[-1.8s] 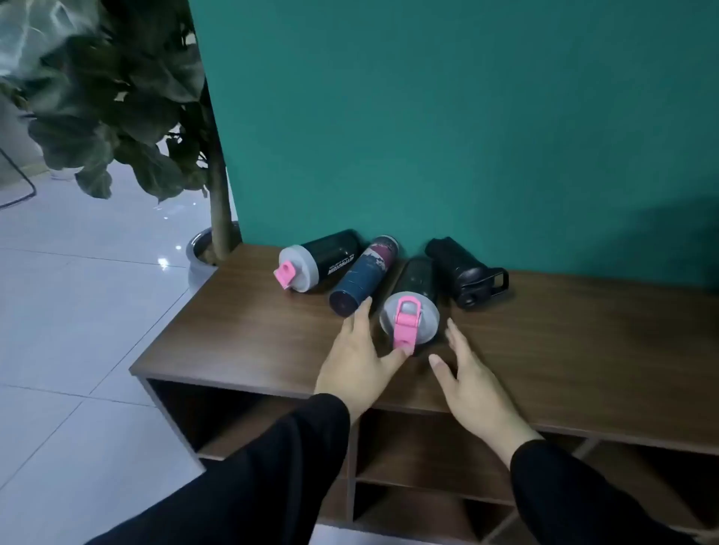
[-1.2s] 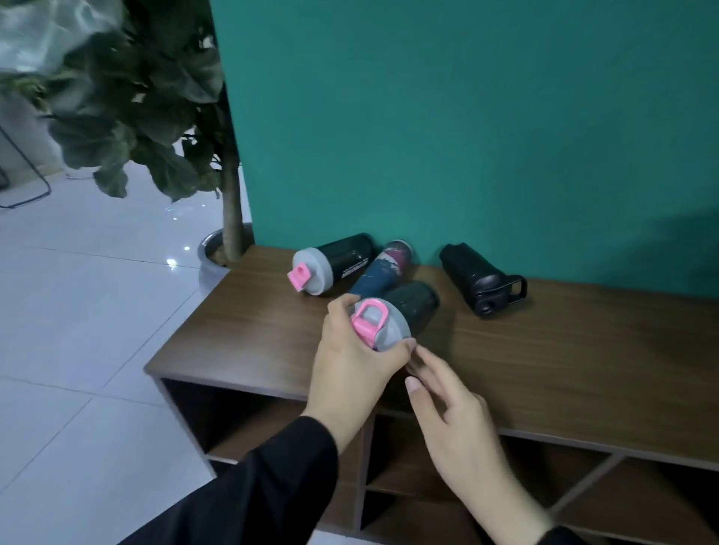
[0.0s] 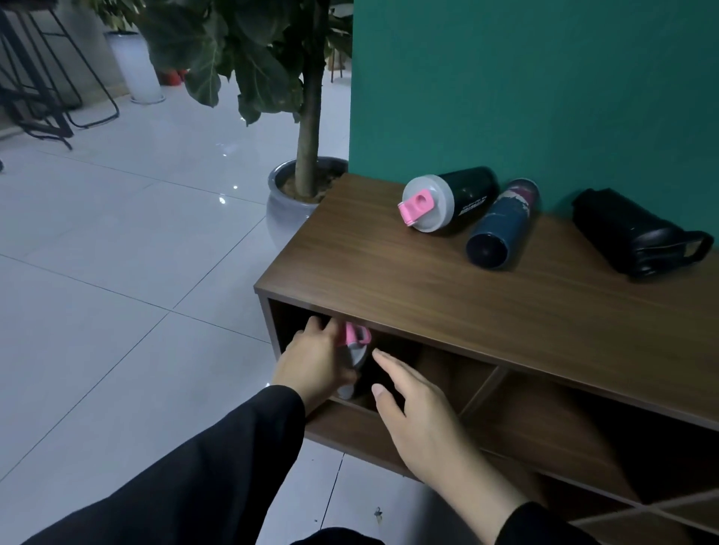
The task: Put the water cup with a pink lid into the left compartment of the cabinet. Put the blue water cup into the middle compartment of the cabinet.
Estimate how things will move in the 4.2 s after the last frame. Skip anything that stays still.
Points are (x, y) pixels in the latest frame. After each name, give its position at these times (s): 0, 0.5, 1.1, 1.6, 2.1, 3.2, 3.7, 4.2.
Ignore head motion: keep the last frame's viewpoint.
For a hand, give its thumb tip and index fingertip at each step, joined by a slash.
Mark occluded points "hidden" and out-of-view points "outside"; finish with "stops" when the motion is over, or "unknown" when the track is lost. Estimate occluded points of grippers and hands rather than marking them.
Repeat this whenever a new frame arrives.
blue patterned water cup: (503, 224) (503, 224) (502, 215) (552, 241) (634, 528) (422, 372) (421, 375) (419, 382)
left hand: (355, 376)/(344, 335) (362, 366)/(333, 329) (365, 373)/(335, 331) (361, 373)/(352, 361) (564, 544)/(564, 442) (425, 386)/(411, 353) (433, 407)/(390, 348) (393, 379)/(382, 355)
right hand: (378, 382)/(372, 343) (440, 299)/(432, 289) (464, 221)/(512, 224) (555, 247)/(585, 246) outside/(665, 474) (405, 388)/(427, 360) (428, 424)/(426, 408) (449, 242)/(446, 180)

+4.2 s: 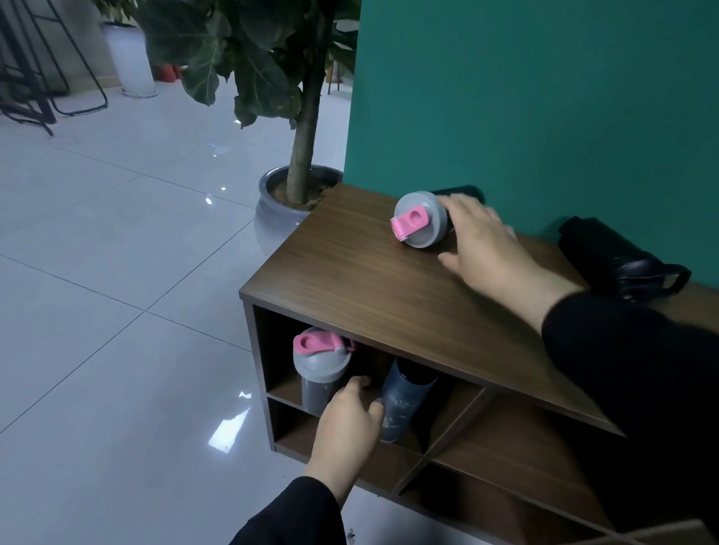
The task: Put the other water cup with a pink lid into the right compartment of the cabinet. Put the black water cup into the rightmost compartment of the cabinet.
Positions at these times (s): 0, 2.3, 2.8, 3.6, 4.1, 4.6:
black shaker cup with white logo and gray and pink lid: (436, 216) (521, 441) (516, 437) stops
black water cup with loop handle: (613, 258) (613, 258) (613, 258) (609, 261) (676, 254) outside
left hand: (378, 396)/(367, 370) (521, 461)/(503, 412) (502, 471)/(488, 436) (480, 470)/(486, 456) (487, 468)/(492, 456) outside

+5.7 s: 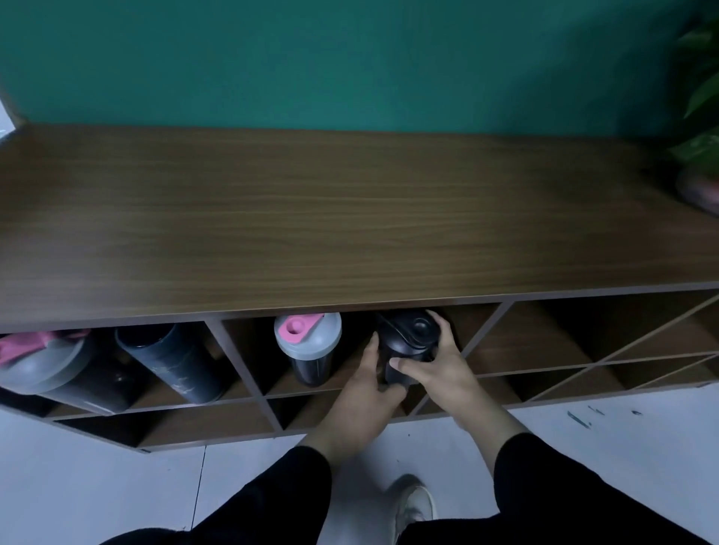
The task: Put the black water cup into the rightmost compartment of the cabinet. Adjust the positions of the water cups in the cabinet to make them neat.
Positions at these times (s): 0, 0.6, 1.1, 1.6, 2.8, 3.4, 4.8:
blue patterned water cup: (172, 363) (172, 363) (172, 363) (172, 363) (172, 363) (172, 363) (193, 352)
left hand: (403, 384)/(377, 329) (410, 384)/(388, 336) (402, 381)/(380, 326) (379, 389)/(370, 365) (307, 381)/(292, 338) (157, 416)/(162, 408) (162, 394)/(176, 366)
right hand: (391, 365)/(418, 312) (385, 368)/(411, 325) (405, 378)/(410, 337) (404, 395)/(406, 404) (335, 370)/(332, 346) (208, 431)/(194, 422) (210, 390)/(221, 356)

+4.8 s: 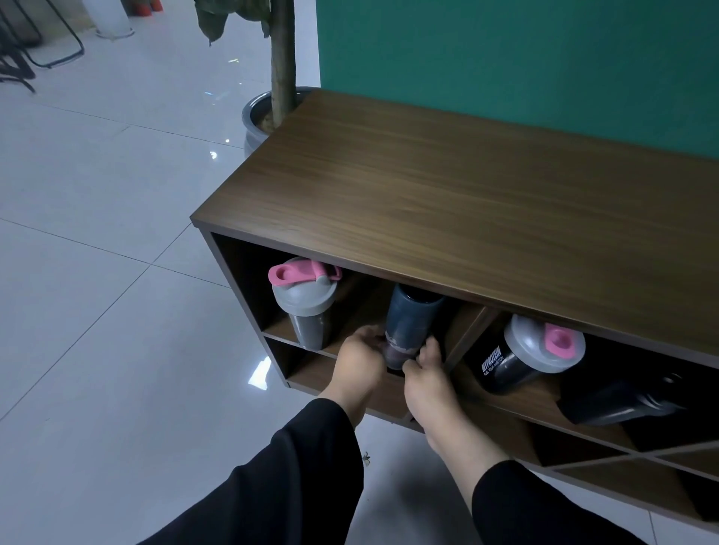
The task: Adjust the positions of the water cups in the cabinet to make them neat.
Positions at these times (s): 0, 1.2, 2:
left hand: (374, 352)/(384, 331) (286, 324)/(281, 299) (306, 317)/(290, 295)
right hand: (409, 365)/(418, 336) (330, 337)/(332, 306) (328, 335)/(323, 306)

